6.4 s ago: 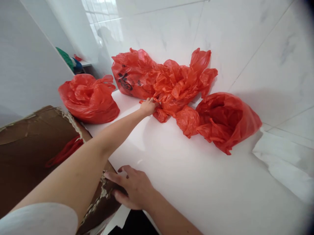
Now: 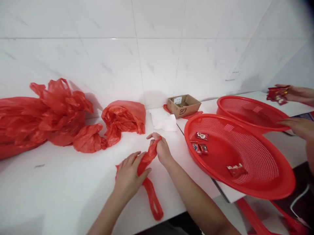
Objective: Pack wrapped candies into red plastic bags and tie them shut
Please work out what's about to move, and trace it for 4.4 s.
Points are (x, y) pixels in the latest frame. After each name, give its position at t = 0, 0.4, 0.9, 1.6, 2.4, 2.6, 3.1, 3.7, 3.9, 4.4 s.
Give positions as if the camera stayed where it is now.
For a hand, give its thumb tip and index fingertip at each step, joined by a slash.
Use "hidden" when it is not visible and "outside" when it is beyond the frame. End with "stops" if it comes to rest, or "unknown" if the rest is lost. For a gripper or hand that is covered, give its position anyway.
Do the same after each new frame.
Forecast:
thin red plastic bag with handles: (145, 164) (127, 165) (133, 164) (124, 188) (130, 178) (136, 172) (144, 181) (147, 193) (148, 197) (152, 187)
left hand: (142, 165)/(141, 151) (105, 192)/(107, 170) (112, 186)/(118, 178) (91, 187)/(95, 184) (89, 194)/(81, 192) (99, 198)/(92, 195) (136, 209)/(135, 221) (128, 202)/(130, 192) (127, 208)/(128, 194) (127, 200)/(123, 177)
right hand: (155, 133)/(149, 140) (163, 131)/(162, 128) (131, 182)/(129, 185) (145, 193)/(134, 171) (159, 166)/(141, 153) (154, 164)/(147, 156) (163, 175)/(152, 151) (198, 149)/(195, 132) (195, 152)/(191, 140) (204, 140)/(203, 139)

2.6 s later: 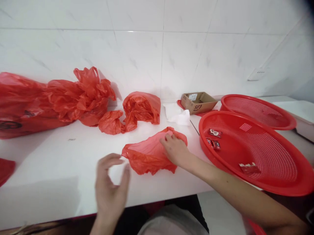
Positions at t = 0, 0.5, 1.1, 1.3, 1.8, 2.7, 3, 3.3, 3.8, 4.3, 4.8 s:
thin red plastic bag with handles: (152, 153) (159, 162) (162, 171) (162, 175) (167, 167) (169, 165) (168, 169) (168, 170) (171, 167) (171, 166) (167, 170)
dark red and black wrapped candy: (216, 145) (216, 145) (219, 144) (220, 143) (223, 142) (164, 158) stops
red candy with white lettering: (215, 133) (215, 133) hidden hidden hidden (175, 156) (173, 154) (173, 156) (167, 161) stops
square red wrapped candy: (210, 142) (210, 142) (210, 142) (210, 142) (210, 142) (210, 142) (210, 142) (210, 142) (210, 142) (212, 135) (177, 152)
left hand: (129, 163)/(124, 159) (152, 182)/(151, 190) (147, 174)/(147, 168) (145, 179)/(145, 170) (146, 172)/(143, 154) (151, 177)/(148, 151) (151, 178)/(148, 154) stops
right hand: (169, 149)/(162, 142) (175, 160)/(167, 138) (211, 142)/(209, 127) (206, 146)/(203, 135) (218, 134)/(217, 134) (180, 156)/(173, 159) (174, 157)/(174, 161) (173, 156)/(173, 160) (210, 127)/(207, 126) (211, 136)/(209, 136) (181, 153)/(174, 144)

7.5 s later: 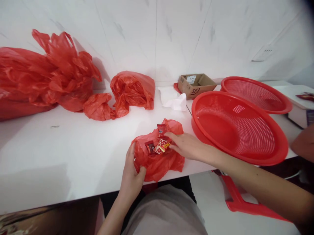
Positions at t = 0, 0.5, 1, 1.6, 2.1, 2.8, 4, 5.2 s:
red and gold wrapped candy: (164, 145) (164, 147) (164, 147) (164, 147) (164, 149) (161, 151) (159, 157) (181, 147)
small red wrapped candy: hidden hidden hidden (156, 151) (166, 151) stops
left hand: (142, 165)/(135, 142) (146, 172)/(140, 143) (146, 165)/(137, 144) (141, 164)/(139, 145) (139, 168)/(137, 146) (142, 160)/(142, 149) (155, 162)/(153, 168) (153, 161)/(156, 163)
right hand: (170, 145)/(164, 135) (205, 120)/(204, 113) (198, 123)/(194, 123) (168, 145)/(163, 133) (170, 149)/(165, 140) (163, 155)/(159, 146) (167, 146)/(168, 162) (181, 147)/(174, 146)

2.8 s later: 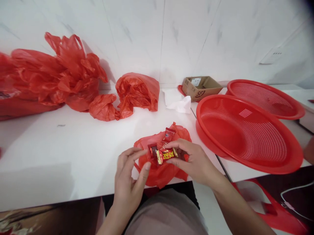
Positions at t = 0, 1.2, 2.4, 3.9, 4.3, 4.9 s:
red and gold wrapped candy: (167, 155) (165, 161) (189, 152) hidden hidden (194, 145)
left hand: (146, 163)/(147, 152) (160, 166)/(157, 172) (159, 165)/(161, 167) (124, 162)/(126, 161) (125, 161)/(127, 161) (140, 159)/(138, 159)
right hand: (168, 158)/(164, 149) (173, 149)/(174, 166) (188, 152)/(180, 150) unknown

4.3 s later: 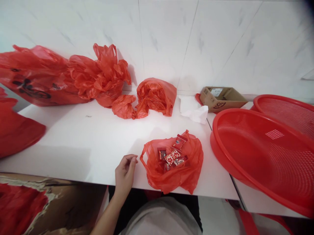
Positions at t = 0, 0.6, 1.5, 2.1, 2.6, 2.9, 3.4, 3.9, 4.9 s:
thin red plastic bag with handles: (173, 163) (174, 164) (170, 165) (169, 155) (169, 155) (169, 155) (169, 155) (167, 163) (176, 166)
dark red and black wrapped candy: (162, 155) (162, 155) (164, 149) (163, 159) (158, 167) (163, 176) (169, 185) (159, 157) (159, 157)
red and gold wrapped candy: hidden (206, 156) hidden hidden (170, 158) stops
left hand: (135, 158)/(137, 158) (149, 159)/(148, 158) (141, 160)/(139, 158) (136, 166)/(141, 165) (153, 164)/(149, 176) (159, 173)/(157, 185) (163, 183)/(159, 198) (143, 158)/(142, 154) (145, 147)/(140, 155)

